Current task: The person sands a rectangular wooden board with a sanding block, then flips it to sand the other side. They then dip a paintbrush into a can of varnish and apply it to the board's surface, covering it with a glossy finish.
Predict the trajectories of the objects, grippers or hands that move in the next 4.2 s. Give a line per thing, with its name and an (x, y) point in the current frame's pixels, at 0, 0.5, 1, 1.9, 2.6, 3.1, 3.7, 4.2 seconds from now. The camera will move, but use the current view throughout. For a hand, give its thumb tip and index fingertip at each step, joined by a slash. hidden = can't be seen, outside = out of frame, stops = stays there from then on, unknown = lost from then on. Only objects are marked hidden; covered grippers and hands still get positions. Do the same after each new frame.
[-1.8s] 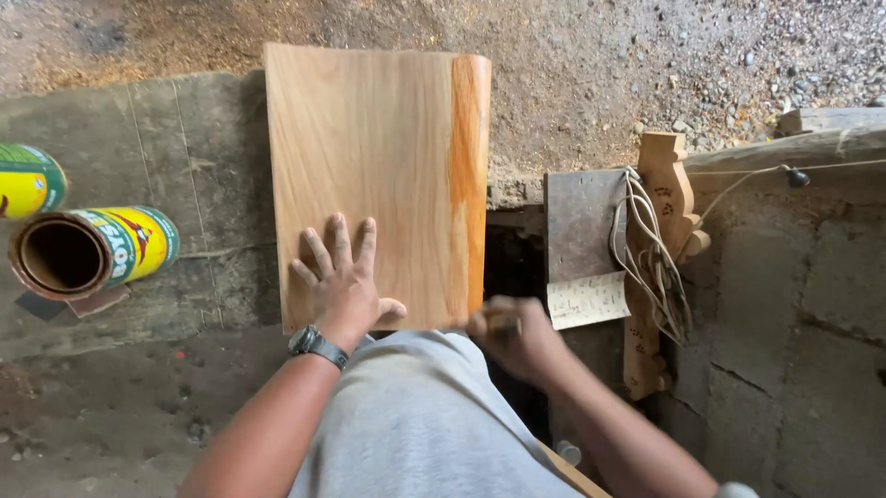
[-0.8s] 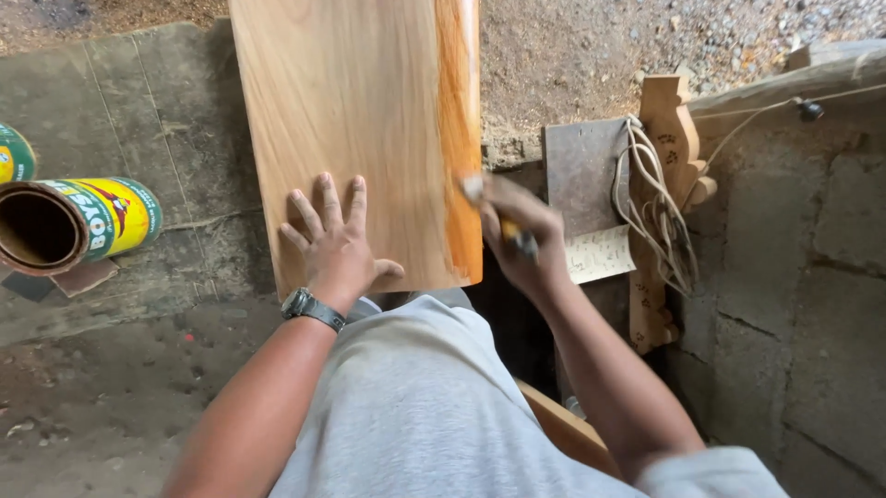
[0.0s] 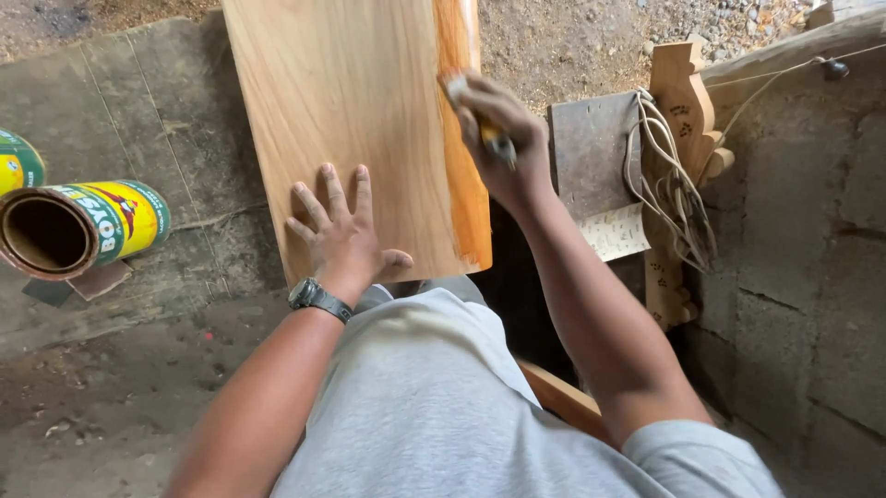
yellow-handled paintbrush: (479, 120) outside (476, 257) (501, 297) (485, 253) (505, 242) (501, 218) (480, 224)
right hand: (464, 114)/(457, 96) outside (464, 262)/(456, 240) (476, 295)/(473, 290) (469, 246)/(476, 254) (486, 238)/(487, 244) (485, 210)/(486, 217) (467, 216)/(472, 225)

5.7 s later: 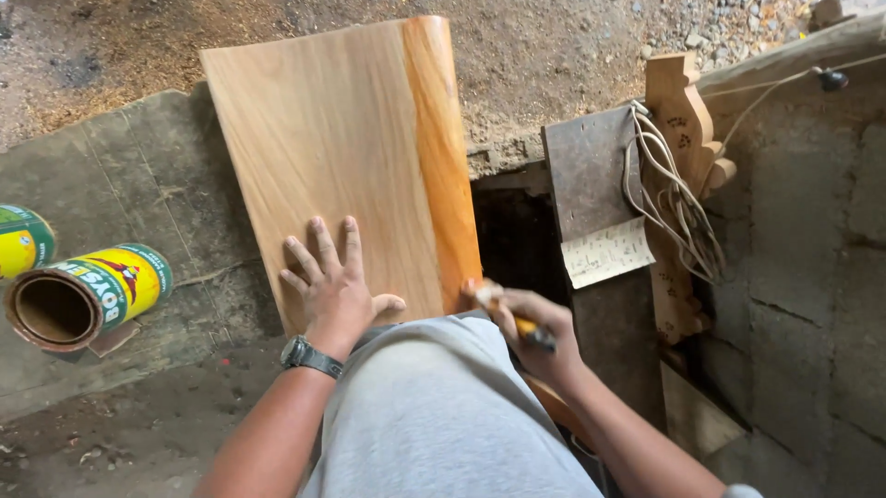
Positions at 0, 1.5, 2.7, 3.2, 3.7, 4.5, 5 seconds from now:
yellow-handled paintbrush: (509, 315) (518, 192) (642, 238) (526, 241) (219, 305) (244, 304) (329, 262)
yellow and green varnish can with brown-stained rim: (87, 295) (87, 295) (87, 295) (81, 281) (208, 327) (225, 339) (181, 343)
left hand: (400, 308)/(348, 220) (403, 308)/(346, 221) (168, 291)/(86, 339) (127, 291)/(38, 288) (253, 348)/(141, 312) (265, 368)/(168, 320) (226, 359)/(127, 325)
right hand: (493, 304)/(490, 301) (511, 176)/(507, 175) (615, 242)/(625, 234) (500, 246)/(506, 223) (208, 331)/(235, 306) (237, 326)/(238, 305) (316, 277)/(315, 256)

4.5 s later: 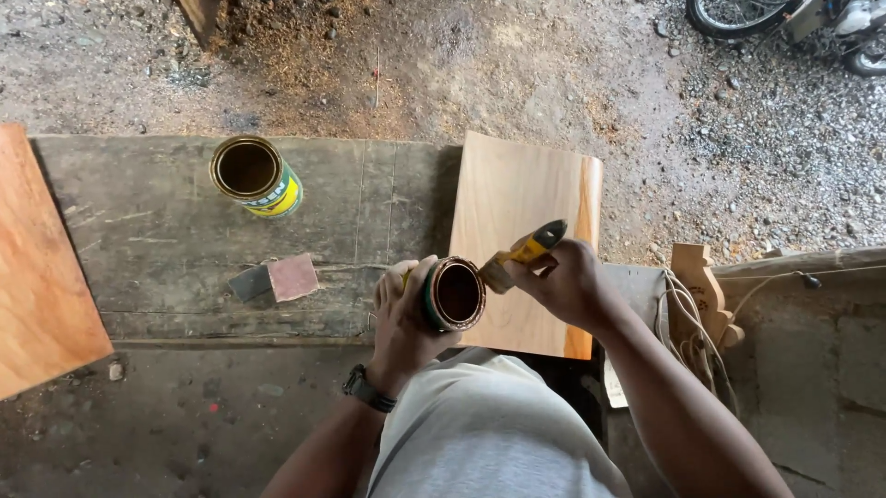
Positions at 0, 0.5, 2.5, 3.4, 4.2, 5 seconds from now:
yellow-handled paintbrush: (523, 253) (568, 252) (576, 240) (577, 258) (588, 301) (577, 324)
yellow and green varnish can with brown-stained rim: (447, 293) (418, 285) (381, 274) stops
left hand: (455, 332)/(434, 259) (440, 310)/(399, 255) (473, 448)/(468, 431) (484, 445)/(458, 445) (437, 493)/outside (460, 474)/(442, 479)
right hand: (511, 267)/(510, 256) (555, 259)/(552, 248) (606, 247)/(617, 252) (588, 264)/(585, 266) (586, 310)/(574, 306) (576, 331)/(569, 330)

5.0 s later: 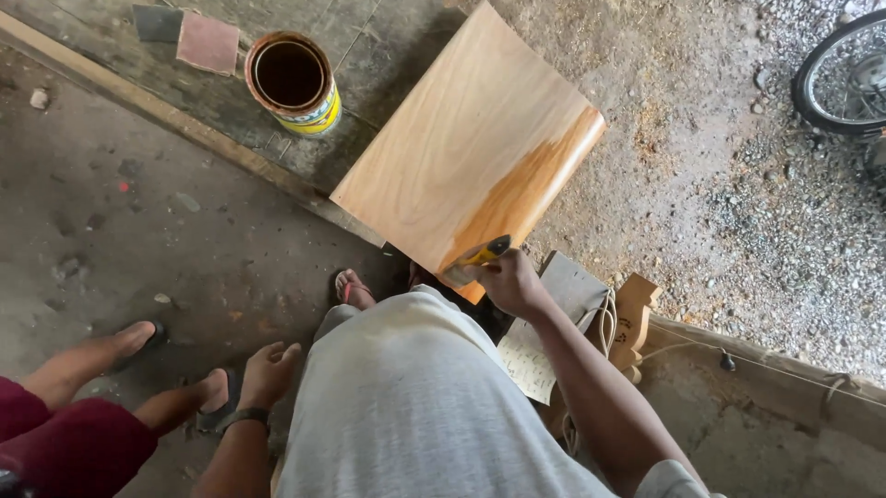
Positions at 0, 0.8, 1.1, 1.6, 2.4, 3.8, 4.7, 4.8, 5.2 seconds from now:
yellow-handled paintbrush: (476, 259) (498, 235) (542, 172) (574, 141) (581, 125) (569, 131) (635, 71) (613, 92) (508, 223)
left hand: (297, 345)/(283, 345) (299, 364)/(285, 370) (297, 357)/(282, 361) (316, 361)/(300, 373) (409, 271)/(399, 228) (412, 272)/(403, 227) (416, 271)/(403, 229) stops
right hand: (471, 264)/(466, 261) (504, 237)/(493, 237) (539, 172)/(528, 166) (571, 148)/(564, 142) (582, 119)/(561, 123) (570, 135)/(558, 141) (623, 76)/(620, 71) (610, 95)/(603, 94) (516, 212)/(513, 220)

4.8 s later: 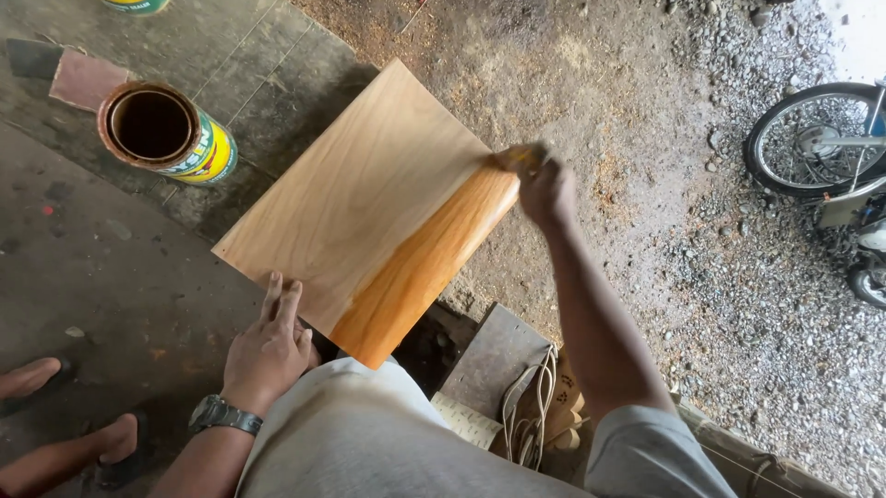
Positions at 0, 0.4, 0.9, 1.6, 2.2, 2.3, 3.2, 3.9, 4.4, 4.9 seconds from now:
yellow-handled paintbrush: (521, 159) (408, 286) (442, 245) (523, 173) (559, 193) (609, 195) (440, 309) (290, 280) (344, 288) (440, 228)
yellow and green varnish can with brown-stained rim: (166, 131) (166, 131) (166, 131) (166, 131) (166, 131) (166, 131) (178, 188) (206, 287) (242, 307) (233, 299)
left hand: (306, 336)/(298, 288) (308, 335)/(298, 287) (309, 333)/(298, 287) (299, 334)/(289, 290) (240, 277)/(203, 251) (210, 238)/(123, 219) (213, 198)/(162, 164) (228, 318)/(189, 241) (263, 329)/(238, 261) (267, 342)/(215, 259)
right hand: (518, 161)/(512, 161) (416, 276)/(416, 283) (453, 250)/(445, 247) (529, 166)/(514, 163) (552, 195)/(543, 187) (593, 190)/(594, 186) (416, 304)/(440, 294) (251, 277)/(271, 274) (322, 292)/(336, 281) (424, 230)/(423, 224)

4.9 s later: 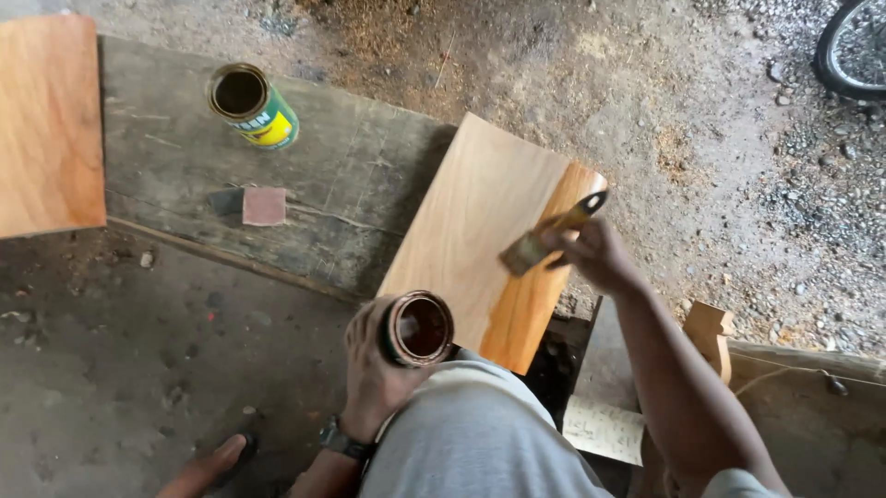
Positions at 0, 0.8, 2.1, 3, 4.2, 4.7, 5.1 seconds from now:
yellow-handled paintbrush: (554, 232) (543, 210) (509, 305) (500, 324) (493, 331) (497, 317) (534, 239)
yellow and green varnish can with brown-stained rim: (415, 331) (380, 361) (332, 353) (319, 358) (321, 357) (324, 358) (318, 351)
left hand: (448, 360)/(398, 302) (412, 375)/(355, 335) (359, 374)/(304, 329) (344, 384)/(290, 332) (348, 385)/(298, 331) (349, 383)/(299, 332) (349, 369)/(291, 324)
right hand: (542, 238)/(537, 234) (539, 218)/(535, 213) (506, 315)/(499, 306) (489, 331)/(490, 320) (484, 337)/(481, 326) (494, 324)/(496, 317) (528, 245)/(529, 247)

